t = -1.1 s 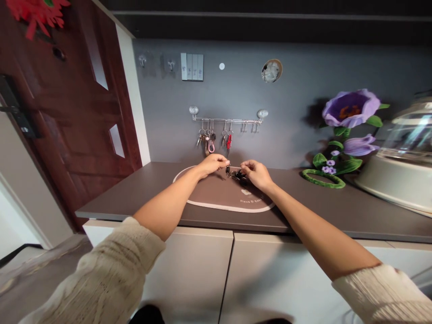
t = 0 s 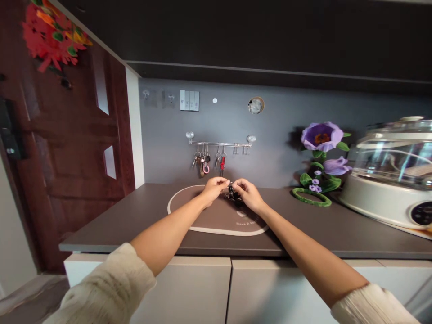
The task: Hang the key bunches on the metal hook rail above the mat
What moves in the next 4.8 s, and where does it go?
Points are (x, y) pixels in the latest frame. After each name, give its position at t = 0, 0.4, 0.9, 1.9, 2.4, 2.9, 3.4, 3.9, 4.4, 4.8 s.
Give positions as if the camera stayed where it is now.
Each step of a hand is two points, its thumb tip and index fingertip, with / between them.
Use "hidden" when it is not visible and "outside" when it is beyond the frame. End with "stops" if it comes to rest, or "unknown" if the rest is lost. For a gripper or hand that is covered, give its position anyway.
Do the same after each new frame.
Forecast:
small black-headed key bunch: (230, 189) (234, 176) (232, 157) stops
left hand: (231, 181)/(230, 184) (225, 179)/(224, 187) (228, 182)/(227, 189) (226, 181)/(225, 188) (225, 186)/(226, 188) (224, 191)/(225, 191) (225, 191)/(225, 191) (225, 190)/(227, 190) (230, 191)/(231, 189) (232, 187)/(231, 187)
right hand: (234, 185)/(234, 187) (236, 171)/(237, 173) (236, 154)/(235, 156) (237, 157)/(236, 159) (238, 165)/(237, 166) (238, 184)/(237, 187) (237, 192)/(236, 189) (238, 190)/(237, 190) (238, 184)/(238, 183) (237, 179)/(238, 180)

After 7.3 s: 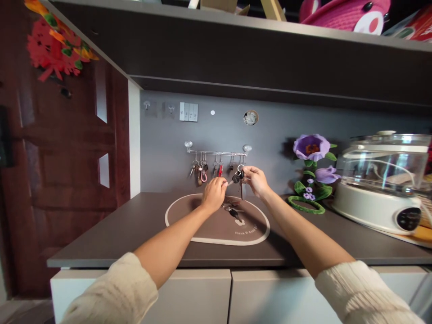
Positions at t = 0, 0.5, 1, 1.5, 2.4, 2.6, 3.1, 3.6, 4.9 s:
black key on large ring: (235, 214) (235, 214) (235, 214) (235, 214) (235, 214) (235, 214) (231, 208) (228, 206) (233, 195)
left hand: (226, 183)/(226, 183) (225, 183)/(226, 184) (225, 184)/(225, 185) (224, 185)/(225, 186) (226, 204)/(230, 203) (225, 207)/(230, 205) (225, 206)/(227, 207) (224, 199)/(225, 199) (226, 191)/(226, 192)
right hand: (242, 168)/(243, 170) (239, 162)/(239, 161) (238, 163)/(237, 164) (237, 166)/(235, 167) (233, 193)/(231, 192) (233, 199)/(231, 198) (231, 200)/(227, 200) (229, 196)/(226, 198) (235, 189)/(235, 191)

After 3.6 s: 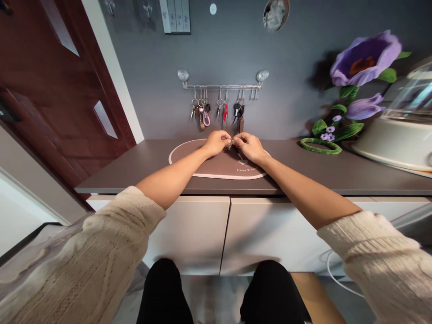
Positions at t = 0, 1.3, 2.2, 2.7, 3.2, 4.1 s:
black key on large ring: (234, 145) (240, 134) (255, 107) (252, 106) (252, 106) (251, 110)
left hand: (230, 142)/(231, 141) (233, 132)/(233, 134) (235, 136)/(236, 139) (235, 137)/(237, 140) (234, 136)/(236, 140) (229, 140)/(230, 141)
right hand: (236, 138)/(233, 141) (243, 130)/(243, 132) (256, 105)/(256, 109) (255, 98)/(255, 101) (255, 101)/(256, 100) (249, 125)/(249, 125)

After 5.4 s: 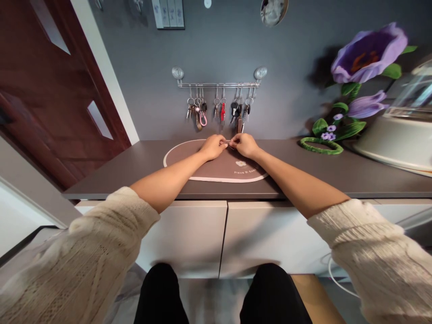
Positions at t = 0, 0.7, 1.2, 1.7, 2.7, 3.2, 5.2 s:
reddish-brown key bunch: (229, 143) (226, 142) (226, 140) (238, 127) (256, 104) (257, 109) (256, 109)
left hand: (226, 145)/(226, 142) (223, 133)/(226, 135) (225, 130)/(228, 133) (226, 131)/(229, 133) (230, 135)/(233, 139) (230, 135)/(232, 139) unknown
right hand: (231, 144)/(230, 145) (226, 134)/(229, 137) (227, 133)/(229, 136) (241, 123)/(242, 127) (260, 98)/(261, 96) (257, 108)/(257, 105) (245, 117)/(271, 105)

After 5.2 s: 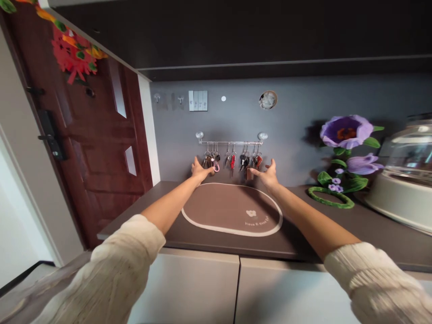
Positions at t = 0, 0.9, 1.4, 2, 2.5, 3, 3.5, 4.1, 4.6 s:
black keys with brown strap: (248, 167) (250, 159) (250, 159) (254, 155) (255, 156) (258, 191) (252, 206) stops
black key on large ring: (254, 162) (255, 158) (255, 155) (255, 150) (254, 149) (248, 186) (240, 205) stops
reddish-brown key bunch: (260, 162) (258, 158) (259, 155) (259, 149) (257, 148) (250, 183) (245, 197) stops
key bunch with pink loop: (213, 163) (213, 158) (211, 152) (213, 149) (205, 145) (215, 176) (217, 201) stops
right hand: (250, 169)/(272, 159) (248, 161)/(260, 154) (248, 159)/(262, 150) (250, 154)/(260, 143) (249, 155)/(254, 142) (246, 193)/(244, 177) (231, 173)/(239, 164) (231, 155)/(231, 155) (229, 162)/(230, 163)

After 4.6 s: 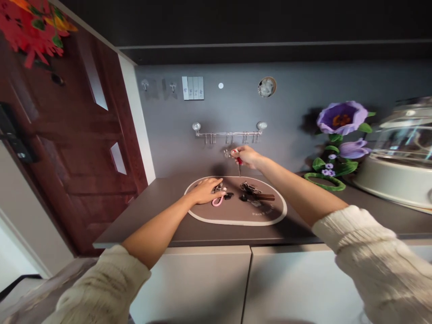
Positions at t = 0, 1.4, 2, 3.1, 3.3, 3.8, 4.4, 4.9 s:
key bunch with pink loop: (219, 194) (218, 195) (218, 195) (217, 194) (218, 194) (220, 190) (219, 187) (217, 182)
key bunch with red fob: (239, 160) (245, 197) (245, 197) hidden hidden hidden hidden hidden
left hand: (224, 193)/(222, 179) (203, 170)/(200, 194) (219, 174)/(214, 180) (223, 191)/(221, 192) (221, 193)/(220, 196) (221, 194)/(220, 197) (215, 186)/(215, 189) (213, 177)/(217, 176)
right hand: (230, 154)/(231, 154) (257, 171)/(262, 194) (234, 169)/(234, 179) (231, 182)/(227, 182) stops

